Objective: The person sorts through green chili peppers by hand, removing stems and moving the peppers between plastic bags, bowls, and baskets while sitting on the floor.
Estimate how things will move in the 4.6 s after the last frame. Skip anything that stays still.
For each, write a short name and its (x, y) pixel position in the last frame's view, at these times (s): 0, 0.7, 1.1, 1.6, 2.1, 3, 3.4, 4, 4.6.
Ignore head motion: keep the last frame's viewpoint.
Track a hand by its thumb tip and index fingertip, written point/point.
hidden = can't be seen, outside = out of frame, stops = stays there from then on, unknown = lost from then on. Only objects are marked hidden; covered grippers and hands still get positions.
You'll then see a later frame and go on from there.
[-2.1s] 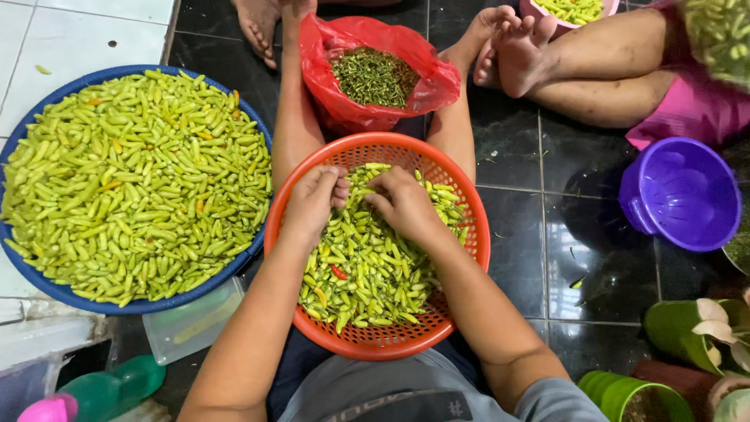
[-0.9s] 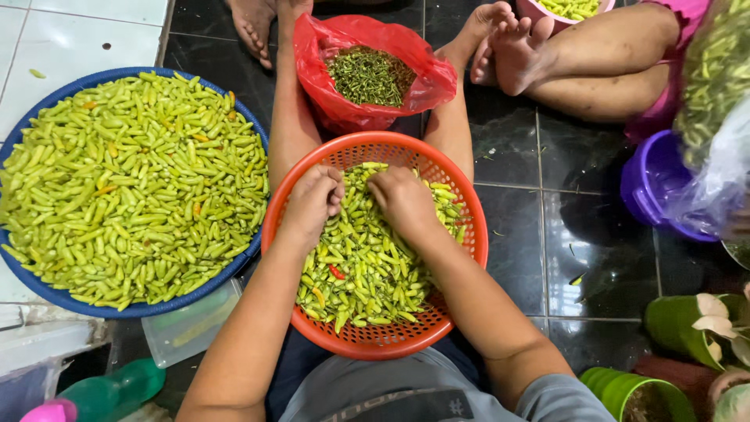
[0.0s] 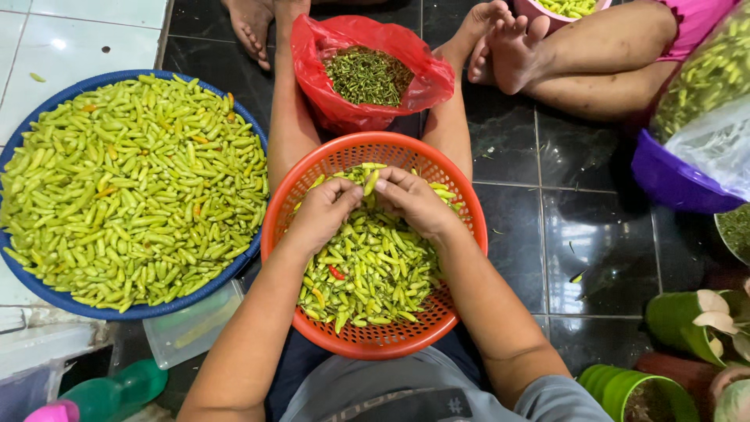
left hand: (357, 190)/(360, 194) (347, 177)/(349, 176) (341, 182)/(345, 179) (351, 187)/(352, 189) (326, 183)/(333, 175) (356, 187)/(361, 186) (356, 191)/(352, 184) (340, 176)/(343, 185) (299, 281)/(304, 284)
right hand: (377, 184)/(374, 183) (392, 175)/(386, 168) (359, 200)/(361, 192) (361, 195)/(360, 184) (354, 192)/(356, 180) (369, 198)/(372, 189) (369, 189)/(370, 169) (369, 190)/(360, 191) (385, 188)/(377, 180)

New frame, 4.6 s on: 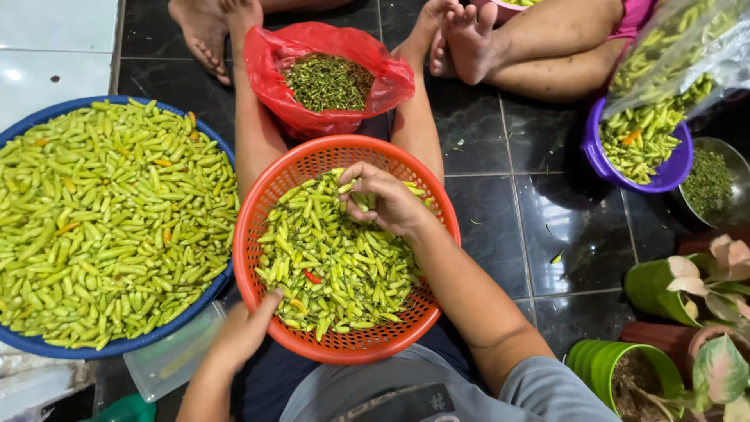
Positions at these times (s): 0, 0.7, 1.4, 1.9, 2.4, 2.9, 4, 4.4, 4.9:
orange plastic basket: (346, 249) (370, 239) (525, 208) (521, 209) (524, 201) stops
left hand: (278, 291)/(285, 294) (299, 296)/(309, 294) (468, 201)/(454, 213) (452, 205)/(446, 208) (453, 208)/(446, 208) (396, 189)/(390, 179) (268, 218)/(249, 202) (295, 217)/(283, 198) (289, 217)/(280, 200)
right hand: (354, 189)/(345, 183) (491, 202)/(475, 194) (593, 209)/(597, 214) (504, 242)/(506, 222) (502, 201)/(506, 183) (516, 184)/(518, 175) (516, 262)/(513, 255) (514, 210)/(532, 186) (550, 221)/(548, 211)

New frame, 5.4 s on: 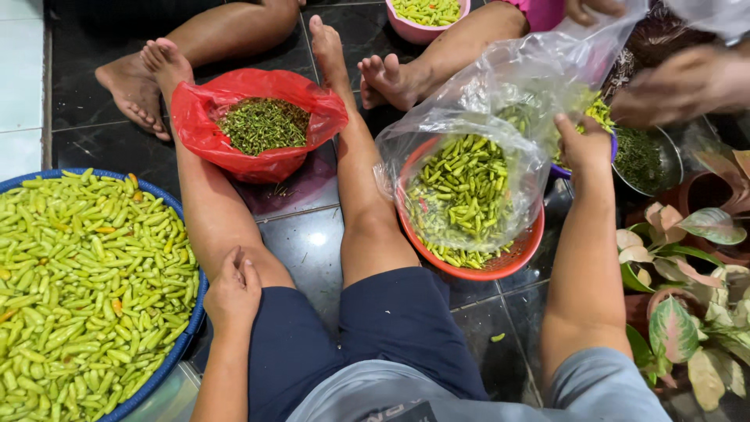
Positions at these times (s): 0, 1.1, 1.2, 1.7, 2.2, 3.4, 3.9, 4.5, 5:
large clear plastic bag: (510, 129) (510, 129) (510, 129) (510, 129) (510, 129) (510, 129) (618, 59) (583, 35) (489, 58)
left hand: (246, 264)/(236, 249) (244, 262)/(236, 249) (244, 262)/(236, 250) (245, 262)/(236, 250) (245, 261)/(238, 250) (236, 267)/(227, 254) (279, 252)/(269, 234) (312, 245)/(307, 229) (301, 253)/(299, 239)
right hand: (558, 115)/(566, 112) (571, 200)/(568, 205) (571, 203)/(567, 207) (539, 208)/(543, 204) (512, 181)/(515, 182) (445, 144)/(438, 142) (653, 81)/(672, 83) (631, 41)/(602, 74) (530, 133)/(530, 126)

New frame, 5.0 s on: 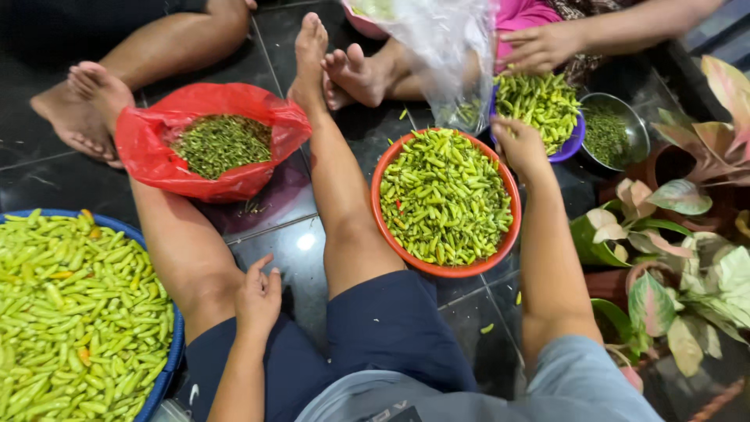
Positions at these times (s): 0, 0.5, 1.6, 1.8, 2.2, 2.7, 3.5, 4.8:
large clear plastic bag: (445, 53) (392, 8) (282, 254) (248, 313) (217, 285) (266, 252) (291, 203) (362, 163)
left hand: (274, 273)/(270, 258) (274, 274)/(271, 261) (67, 82)/(41, 63) (103, 250)/(90, 242) (223, 329)/(172, 303) (230, 243)/(221, 248) (221, 141)/(250, 138) (291, 41)/(323, 50)
right hand: (494, 126)/(494, 119) (421, 92)/(451, 83) (307, 226)/(307, 222) (324, 202)/(341, 222) (304, 238)/(301, 244) (241, 291)/(222, 283) (309, 212)/(298, 169) (449, 143)/(457, 120)

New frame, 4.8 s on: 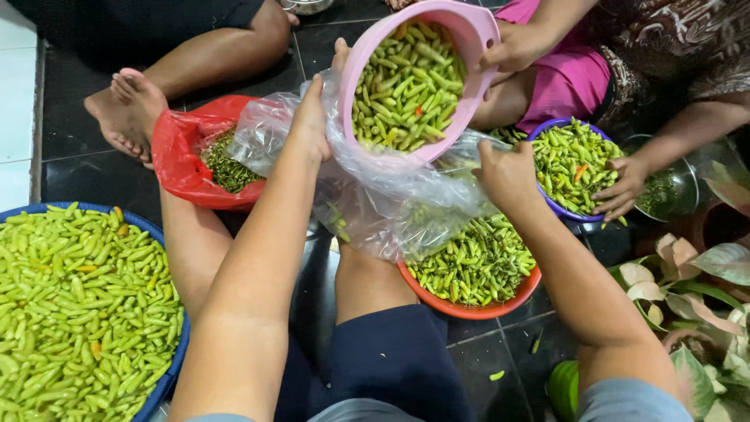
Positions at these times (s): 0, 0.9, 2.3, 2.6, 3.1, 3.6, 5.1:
large clear plastic bag: (381, 193) (376, 179) (293, 252) (313, 272) (305, 248) (305, 269) (281, 262)
left hand: (323, 70)/(354, 78) (305, 97)/(309, 118) (212, 289)/(155, 282) (254, 234)/(255, 229) (258, 284)/(265, 261) (258, 120)/(238, 97) (438, 328)/(435, 303)
right hand: (474, 175)/(485, 153) (465, 143)/(478, 155) (276, 332)/(274, 295) (329, 396)/(337, 367) (322, 243)/(315, 230) (298, 349)/(284, 341) (481, 242)/(482, 239)

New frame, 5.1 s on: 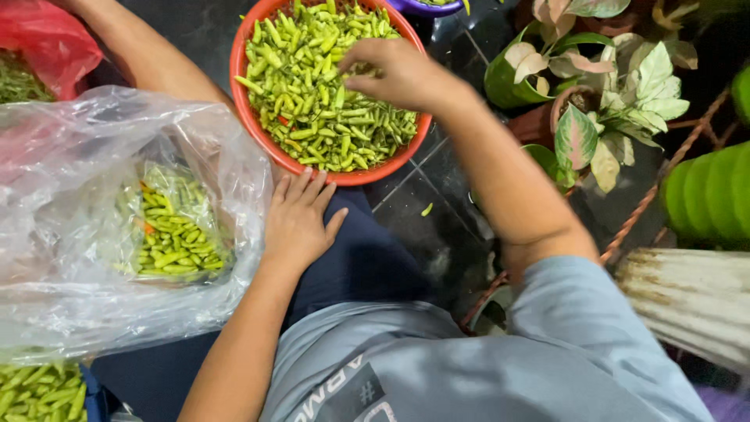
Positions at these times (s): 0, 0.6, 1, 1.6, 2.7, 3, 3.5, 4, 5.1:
single green chili pepper: (427, 210) (414, 222) hidden hidden hidden hidden hidden hidden hidden
left hand: (346, 208)/(333, 183) (345, 209)/(330, 185) (344, 211)/(330, 188) (309, 148)/(309, 143) (309, 152)/(319, 145) (315, 153)/(318, 154) (311, 156)/(312, 158) stops
right hand: (349, 90)/(350, 86) (422, 223)/(419, 212) (313, 89)/(299, 89) (324, 153)/(314, 141) (331, 143)/(330, 128) (326, 159)/(323, 146) (363, 104)/(360, 94) (342, 112)/(341, 101) (323, 106)/(325, 93)

